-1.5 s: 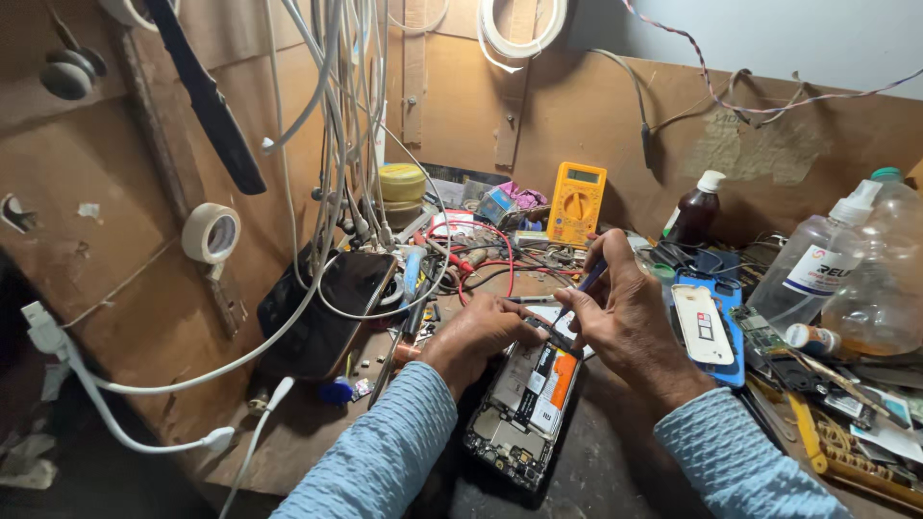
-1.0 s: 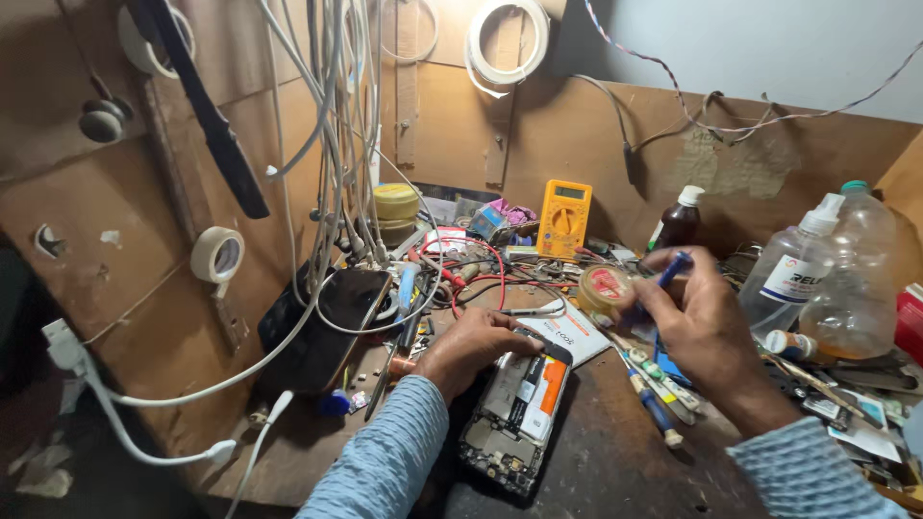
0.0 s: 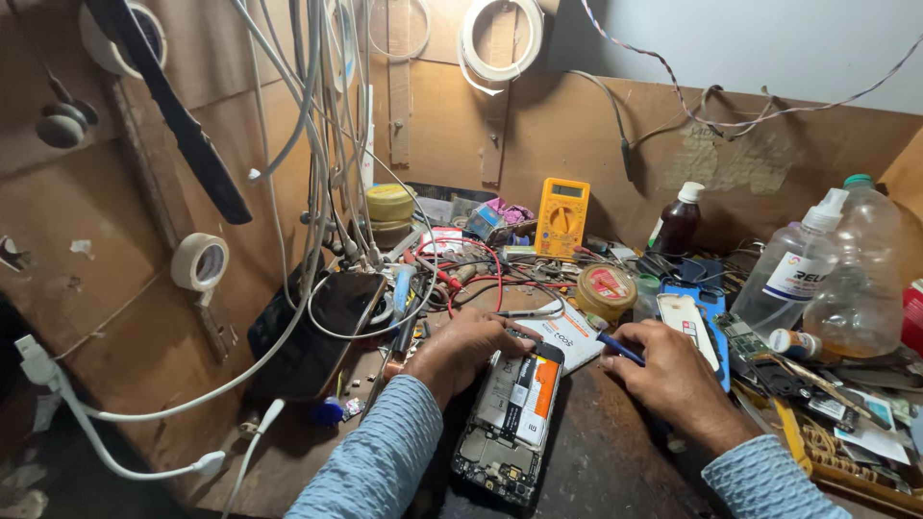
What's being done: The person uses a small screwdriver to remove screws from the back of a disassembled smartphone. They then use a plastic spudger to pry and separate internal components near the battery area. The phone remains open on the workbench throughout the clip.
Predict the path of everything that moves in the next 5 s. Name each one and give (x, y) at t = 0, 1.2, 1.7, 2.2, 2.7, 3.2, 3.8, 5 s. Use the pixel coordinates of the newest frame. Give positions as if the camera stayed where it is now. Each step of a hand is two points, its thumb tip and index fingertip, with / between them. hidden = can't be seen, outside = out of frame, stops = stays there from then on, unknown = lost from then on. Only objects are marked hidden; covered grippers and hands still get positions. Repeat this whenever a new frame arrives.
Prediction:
small blue screwdriver: (619, 346) (589, 362) (587, 322) (565, 321) (561, 321) (572, 321) (564, 322) (592, 313)
right hand: (601, 364)/(613, 349) (577, 375)/(586, 370) (569, 329)/(572, 335) (551, 331)/(552, 330) (546, 333)/(547, 333) (553, 332)/(549, 329) (548, 333)/(554, 339) (594, 304)/(606, 285)

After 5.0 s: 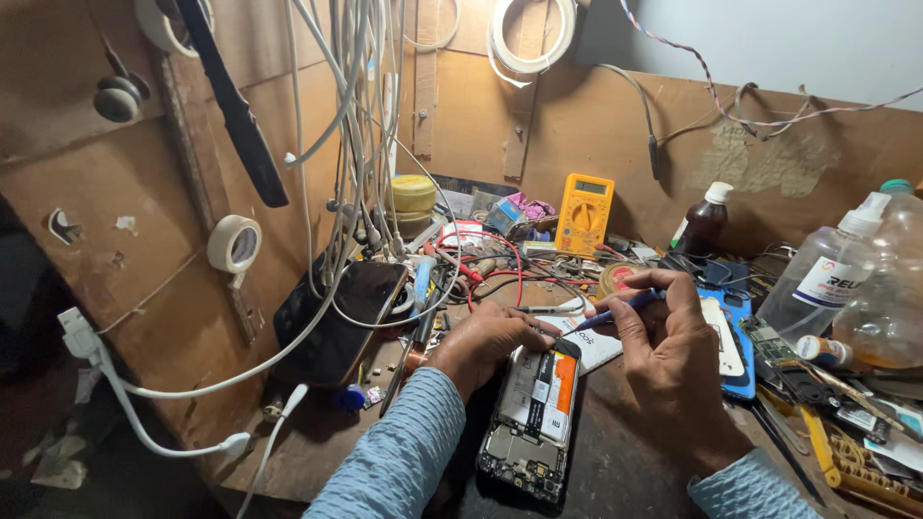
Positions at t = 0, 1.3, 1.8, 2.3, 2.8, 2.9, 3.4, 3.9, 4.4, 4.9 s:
small blue screwdriver: (613, 311) (594, 302) (596, 299) (597, 296) (598, 299) (596, 296) (605, 298) (613, 304) stops
right hand: (616, 303)/(628, 284) (579, 292)/(601, 286) (578, 300)/(597, 283) (576, 305)/(595, 280) (575, 299)/(608, 282) (575, 305)/(593, 275) (587, 305)/(606, 278) (595, 307)/(615, 281) stops

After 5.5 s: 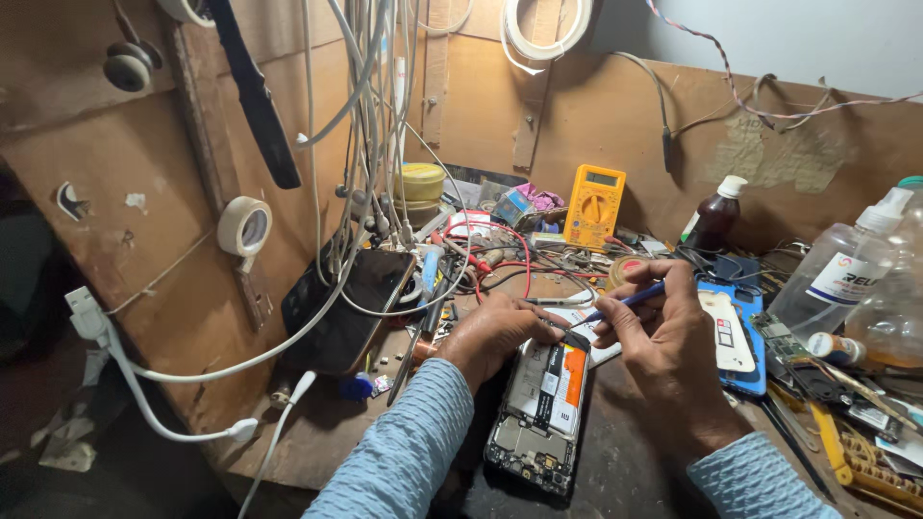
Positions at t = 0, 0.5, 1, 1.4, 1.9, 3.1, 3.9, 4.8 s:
small blue screwdriver: (623, 301) (623, 301) (618, 300) (605, 292) (605, 290) (608, 290) (605, 292) (600, 289)
right hand: (605, 301)/(628, 281) (603, 299)/(626, 278) (596, 297)/(620, 280) (589, 297)/(612, 276) (581, 295)/(614, 271) (583, 295)/(616, 274) (582, 296)/(615, 274) (573, 293)/(600, 266)

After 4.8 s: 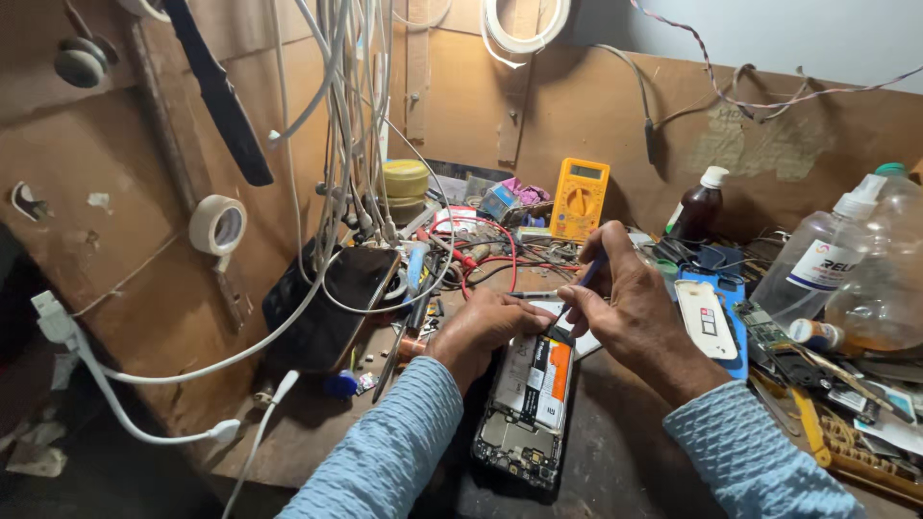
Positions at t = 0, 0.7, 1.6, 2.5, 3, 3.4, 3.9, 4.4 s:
opened smartphone with exposed battery: (528, 398) (528, 395) (528, 397) (528, 395) (529, 401) (551, 396) (576, 394) (577, 395)
small blue screwdriver: (586, 281) (674, 285) (643, 323) (621, 333) (618, 335) (617, 329) (627, 310) (588, 299)
left hand: (545, 322)/(552, 323) (545, 321)/(546, 327) (545, 322)/(546, 327) (546, 317)/(548, 326) (561, 335)/(556, 330) (561, 325)/(546, 323) (547, 328)/(550, 322) (555, 324)/(553, 322)
right hand: (560, 286)/(585, 259) (655, 300)/(655, 299) (628, 339)/(640, 332) (601, 348)/(636, 348) (600, 351)/(621, 350) (606, 350)/(623, 355) (607, 315)/(615, 332) (567, 307)/(562, 316)

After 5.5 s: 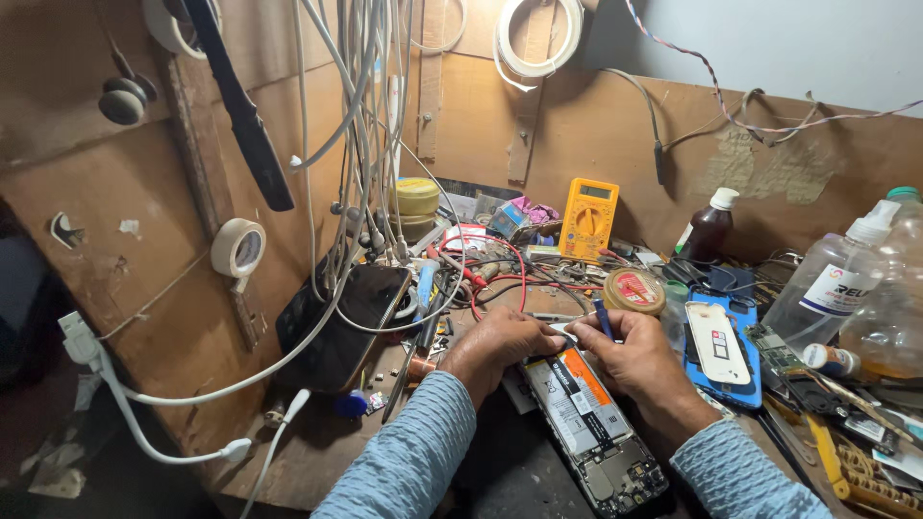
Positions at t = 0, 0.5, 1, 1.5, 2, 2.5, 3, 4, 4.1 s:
small blue screwdriver: (603, 320) (597, 320) (602, 318) (626, 302) (621, 316) (621, 317) (622, 317) (606, 302) (606, 301)
right hand: (577, 326)/(571, 332) (571, 329)/(569, 336) (578, 322)/(580, 339) (611, 303)/(611, 292) (620, 308)/(631, 284) (620, 310)/(631, 286) (619, 312)/(628, 287) (591, 304)/(613, 294) (589, 302)/(611, 292)

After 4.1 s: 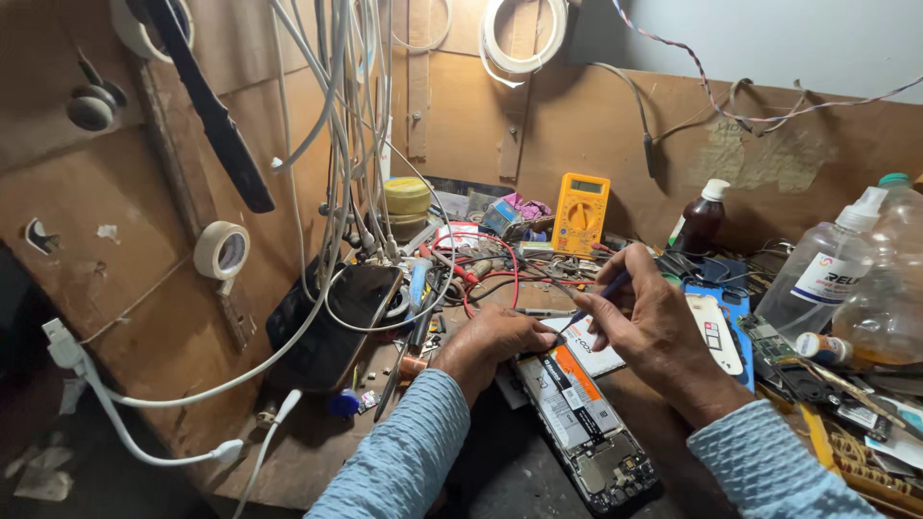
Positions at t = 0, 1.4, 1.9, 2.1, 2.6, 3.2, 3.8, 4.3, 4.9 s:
small blue screwdriver: (600, 296) (591, 293) (592, 292) (591, 291) (584, 288) (585, 288) (624, 283) (644, 354) (641, 342)
right hand: (583, 296)/(604, 286) (570, 292)/(589, 275) (567, 293)/(594, 270) (570, 295)/(597, 278) (569, 290)/(590, 269) (565, 295)/(590, 273) (596, 282)/(622, 255) (634, 370)/(642, 360) (625, 360)/(638, 355)

